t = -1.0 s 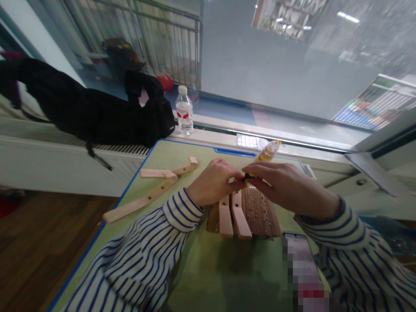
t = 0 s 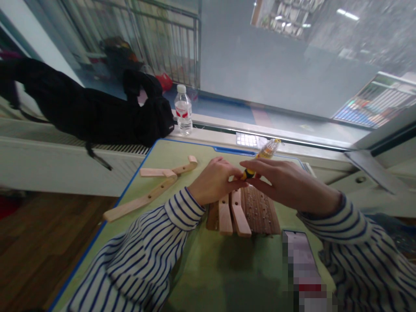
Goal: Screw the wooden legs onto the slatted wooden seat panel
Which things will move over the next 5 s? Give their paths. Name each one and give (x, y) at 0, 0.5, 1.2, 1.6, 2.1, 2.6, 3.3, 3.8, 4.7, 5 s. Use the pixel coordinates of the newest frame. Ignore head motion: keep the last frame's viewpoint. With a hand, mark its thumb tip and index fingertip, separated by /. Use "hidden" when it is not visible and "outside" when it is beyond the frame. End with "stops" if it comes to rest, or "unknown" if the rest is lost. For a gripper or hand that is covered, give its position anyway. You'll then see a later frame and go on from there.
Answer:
left hand: (248, 185)/(243, 183) (247, 183)/(243, 183) (248, 184)/(243, 179) (246, 184)/(244, 181) (246, 184)/(245, 182) (248, 186)/(247, 181) (239, 183)/(245, 168) (235, 183)/(245, 173) (242, 170)/(243, 179) (242, 166)/(244, 174)
right hand: (251, 180)/(240, 168) (249, 176)/(244, 169) (247, 176)/(250, 174) (257, 176)/(245, 172) (250, 178)/(250, 175) (248, 179)/(251, 174) (246, 179)/(241, 172) (243, 176)/(250, 174) (249, 178)/(244, 174) (243, 172)/(248, 171)

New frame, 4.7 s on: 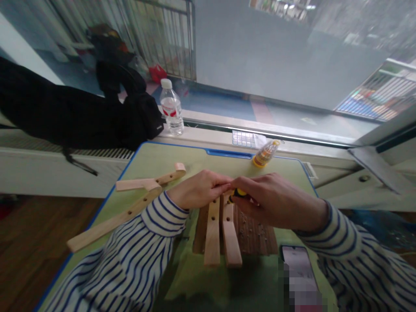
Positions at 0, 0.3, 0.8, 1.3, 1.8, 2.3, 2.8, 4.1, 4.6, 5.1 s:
small yellow and black screwdriver: (240, 192) (240, 187) (235, 190) (232, 190) (236, 190) (230, 193) (235, 191) (235, 196) (235, 198) (244, 202)
left hand: (232, 188)/(234, 196) (233, 183)/(235, 190) (228, 182)/(232, 190) (225, 182)/(229, 189) (226, 181)/(229, 191) (226, 183)/(228, 191) (226, 182)/(233, 187) (226, 183)/(233, 186) (237, 209)/(237, 201) (247, 206)/(238, 203)
right hand: (239, 202)/(234, 194) (232, 194)/(240, 189) (236, 197)/(231, 191) (231, 197)/(234, 194) (233, 193)/(231, 185) (234, 202)/(230, 196) (231, 193)/(241, 192) (231, 196)/(246, 193) (233, 195)/(244, 192) (255, 212)/(241, 200)

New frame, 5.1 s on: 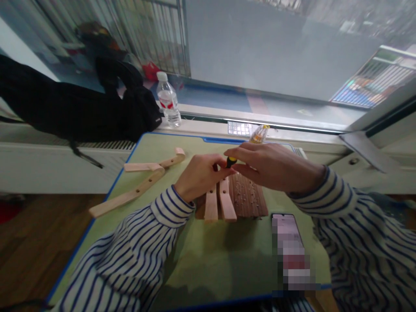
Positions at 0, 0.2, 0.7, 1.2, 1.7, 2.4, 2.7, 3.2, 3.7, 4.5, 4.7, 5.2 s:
left hand: (235, 170)/(229, 171) (235, 170)/(228, 171) (229, 169)/(234, 169) (232, 170)/(226, 172) (230, 170)/(231, 171) (231, 172)/(231, 174) (233, 173)/(231, 177) (234, 174)/(229, 179) (234, 174)/(231, 179) (235, 175)/(230, 180) (236, 175)/(232, 178) (235, 173)/(233, 173)
right hand: (239, 167)/(229, 162) (238, 165)/(229, 162) (228, 163)/(236, 163) (227, 165)/(233, 164) (228, 164)/(230, 165) (224, 166)/(233, 165) (237, 171)/(232, 155) (280, 197)/(278, 205) (276, 210)/(276, 218) (271, 183)/(268, 178) (246, 179)/(240, 161) (232, 172)/(229, 163)

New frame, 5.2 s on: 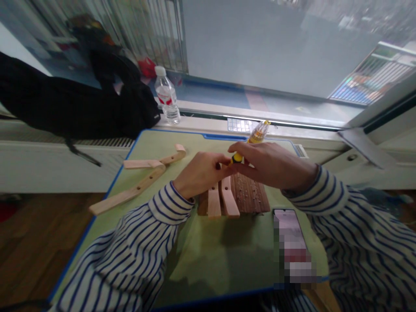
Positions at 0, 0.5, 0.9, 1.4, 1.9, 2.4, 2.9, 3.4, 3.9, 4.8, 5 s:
right hand: (237, 166)/(233, 158) (231, 162)/(240, 161) (230, 159)/(241, 157) (235, 159)/(238, 155) (237, 158)/(244, 159) (239, 160)/(236, 160) (237, 158)/(245, 158) (234, 164)/(234, 157) (236, 160)/(245, 160) (238, 162)/(233, 159) (237, 160)/(242, 159)

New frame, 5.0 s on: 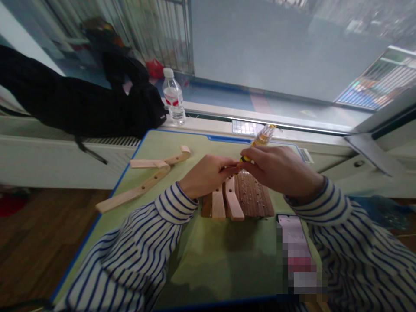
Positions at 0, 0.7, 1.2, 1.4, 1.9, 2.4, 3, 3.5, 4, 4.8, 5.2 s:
small yellow and black screwdriver: (244, 159) (243, 159) (242, 157) (242, 156) (239, 160) (243, 158) (239, 159) (242, 159) (236, 159) (240, 157) (237, 162)
left hand: (241, 170)/(246, 169) (241, 169)/(239, 167) (236, 170)/(242, 172) (239, 172)/(241, 169) (238, 168)/(237, 167) (237, 170)/(242, 172) (239, 169)/(237, 166) (239, 172)/(241, 173) (238, 170)/(236, 168) stops
right hand: (244, 164)/(248, 163) (242, 168)/(241, 157) (238, 162)/(247, 161) (237, 161)/(247, 162) (242, 165)/(236, 159) (237, 163)/(247, 165) (245, 163)/(236, 157) (238, 159)/(247, 164) (242, 162)/(233, 157) (237, 162)/(241, 160) (245, 166)/(234, 161)

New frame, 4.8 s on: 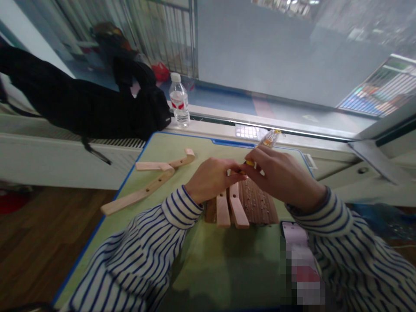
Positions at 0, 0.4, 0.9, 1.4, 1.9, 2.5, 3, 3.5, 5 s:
small yellow and black screwdriver: (248, 163) (245, 168) (249, 164) (249, 167) (242, 172) (243, 171) stops
left hand: (246, 176)/(244, 171) (245, 177)/(244, 172) (242, 175)/(248, 178) (247, 177)/(246, 173) (239, 186)/(244, 171) (234, 189)/(245, 167) (235, 190)/(244, 169) (235, 191)/(243, 167) (244, 180)/(246, 176)
right hand: (245, 168)/(249, 166) (253, 172)/(241, 167) (246, 169)/(250, 166) (246, 176)/(243, 161) (247, 175)/(243, 170) (243, 170)/(253, 170) (241, 169)/(241, 168) (251, 176)/(242, 167) (246, 169)/(240, 165)

